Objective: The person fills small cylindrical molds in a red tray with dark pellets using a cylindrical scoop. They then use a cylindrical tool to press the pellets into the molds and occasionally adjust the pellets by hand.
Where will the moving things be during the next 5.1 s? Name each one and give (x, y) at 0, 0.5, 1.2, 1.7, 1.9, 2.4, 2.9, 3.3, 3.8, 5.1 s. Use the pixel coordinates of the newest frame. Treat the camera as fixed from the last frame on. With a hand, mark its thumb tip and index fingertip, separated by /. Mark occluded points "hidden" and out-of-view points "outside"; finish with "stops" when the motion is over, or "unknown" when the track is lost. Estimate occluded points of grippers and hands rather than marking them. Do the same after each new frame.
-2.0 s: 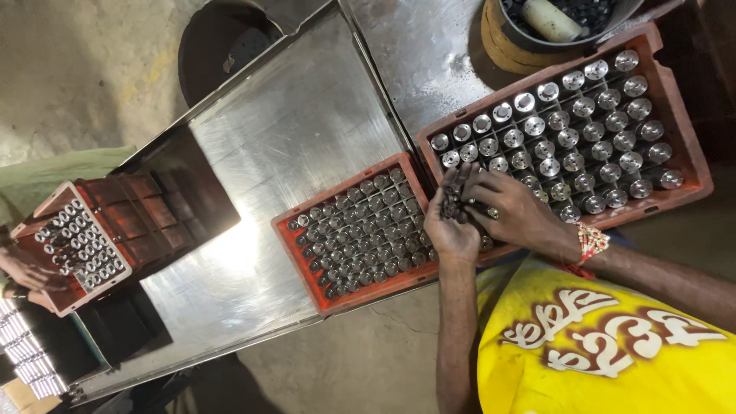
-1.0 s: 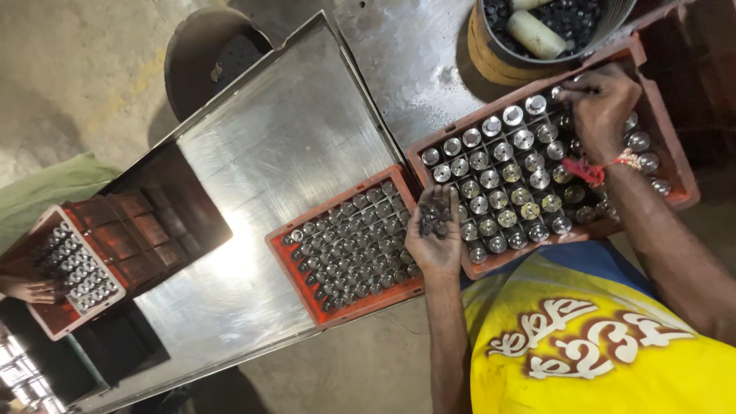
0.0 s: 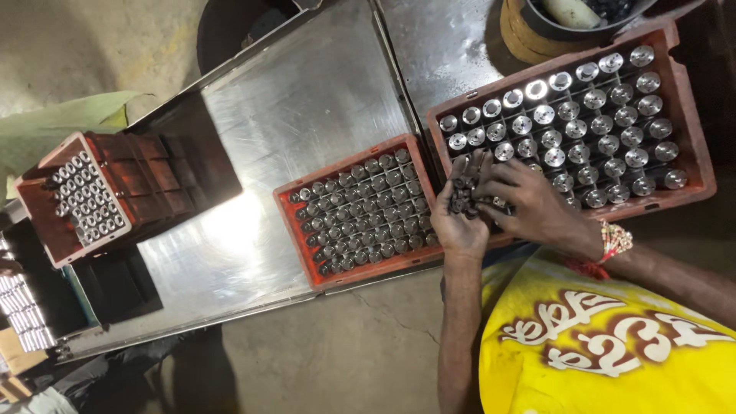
handful of small dark pellets: (462, 195) (479, 181) (462, 170) (474, 185) (476, 182) (464, 175) (469, 182) (456, 195) (428, 197) (426, 202)
left hand: (447, 181)/(462, 158) (460, 168)/(478, 151) (444, 162)/(457, 145) (461, 169)/(479, 143) (461, 167)/(479, 146) (450, 165)/(466, 146) (452, 166)/(466, 143) (441, 184)/(458, 161) (411, 189)/(421, 171) (411, 190)/(422, 173)
right hand: (483, 214)/(479, 196) (504, 202)/(506, 187) (591, 97)/(602, 83) (500, 182)/(494, 164) (536, 159)/(540, 143) (630, 69)/(643, 56) (537, 150)/(539, 139) (478, 211)/(474, 192) (463, 155)/(466, 142) (486, 162)/(479, 145)

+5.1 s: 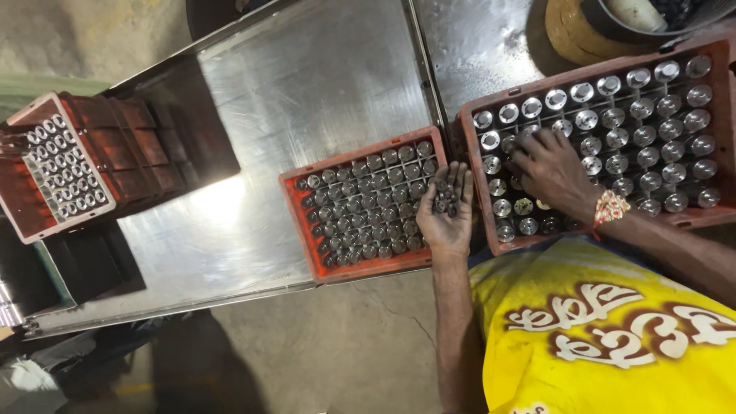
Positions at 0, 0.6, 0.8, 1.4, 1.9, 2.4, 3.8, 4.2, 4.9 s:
handful of small dark pellets: (446, 199) (463, 198) (460, 198) (468, 203) (469, 200) (468, 197) (484, 200) (487, 203) (483, 196)
left hand: (431, 185)/(445, 168) (450, 187)/(468, 168) (449, 183)/(465, 167) (457, 181)/(473, 166) (462, 180)/(486, 164) (460, 178)/(484, 161) (477, 179)/(500, 165) (481, 183)/(502, 169) (476, 174)/(498, 158)
right hand: (515, 163)/(510, 144) (499, 172)/(500, 165) (531, 140)/(539, 129) (489, 185)/(484, 173) (547, 146)/(549, 132) (552, 159)/(552, 146) (555, 138)/(550, 128) (539, 192)/(539, 177) (558, 159)/(563, 150)

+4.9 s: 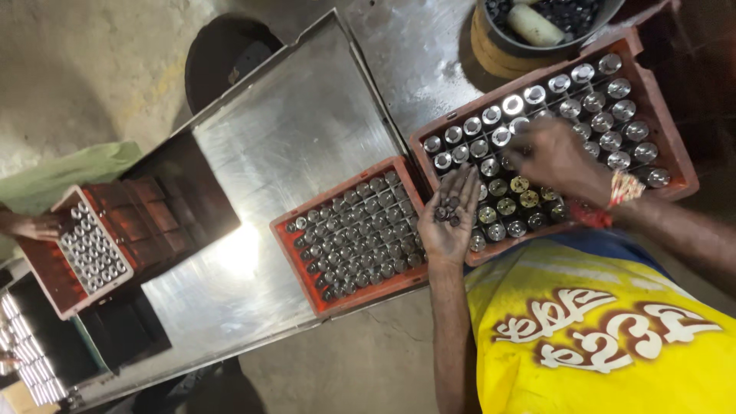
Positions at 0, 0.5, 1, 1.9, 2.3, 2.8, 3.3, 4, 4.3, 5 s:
handful of small dark pellets: (447, 213) (452, 215) (445, 216) (454, 214) (450, 214) (460, 216) (466, 219) (474, 212) (464, 211) (467, 214)
left hand: (437, 194)/(454, 176) (442, 197)/(460, 178) (437, 195)/(453, 181) (451, 192)/(471, 172) (445, 191)/(465, 173) (454, 194)/(467, 182) (459, 195)/(474, 185) (463, 190)/(490, 176) (456, 188)/(481, 173) (457, 192)/(480, 176)
right hand: (507, 167)/(510, 158) (504, 180)/(505, 167) (562, 141)/(565, 114) (580, 107)/(584, 102) (587, 110)/(589, 105) (474, 215)/(467, 194) (477, 213)/(475, 197) (519, 179)/(513, 161) (615, 89)/(609, 80) (609, 87)/(616, 85)

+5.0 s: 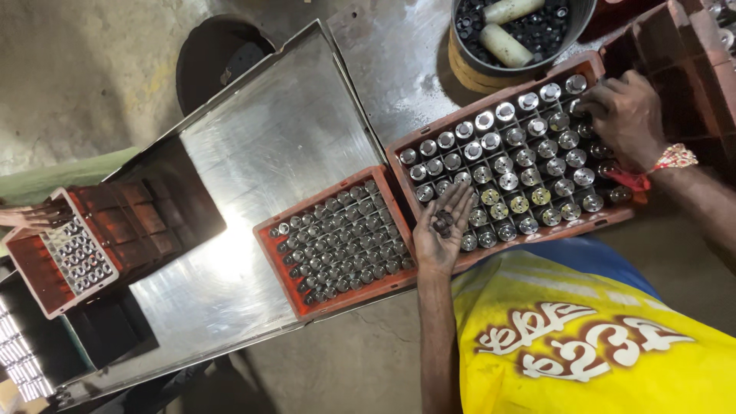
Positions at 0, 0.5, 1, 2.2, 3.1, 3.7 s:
handful of small dark pellets: (443, 223) (445, 221) (422, 236) (404, 229) (406, 241) (408, 237)
left hand: (433, 202)/(456, 187) (434, 200)/(455, 186) (412, 220)/(428, 209) (392, 221)/(399, 216) (396, 227)/(409, 215) (399, 221)/(414, 199)
right hand: (579, 103)/(585, 101) (567, 138)/(559, 126) (431, 251)/(428, 237) (449, 206)/(433, 192) (447, 191)/(449, 183) (419, 233)/(415, 221)

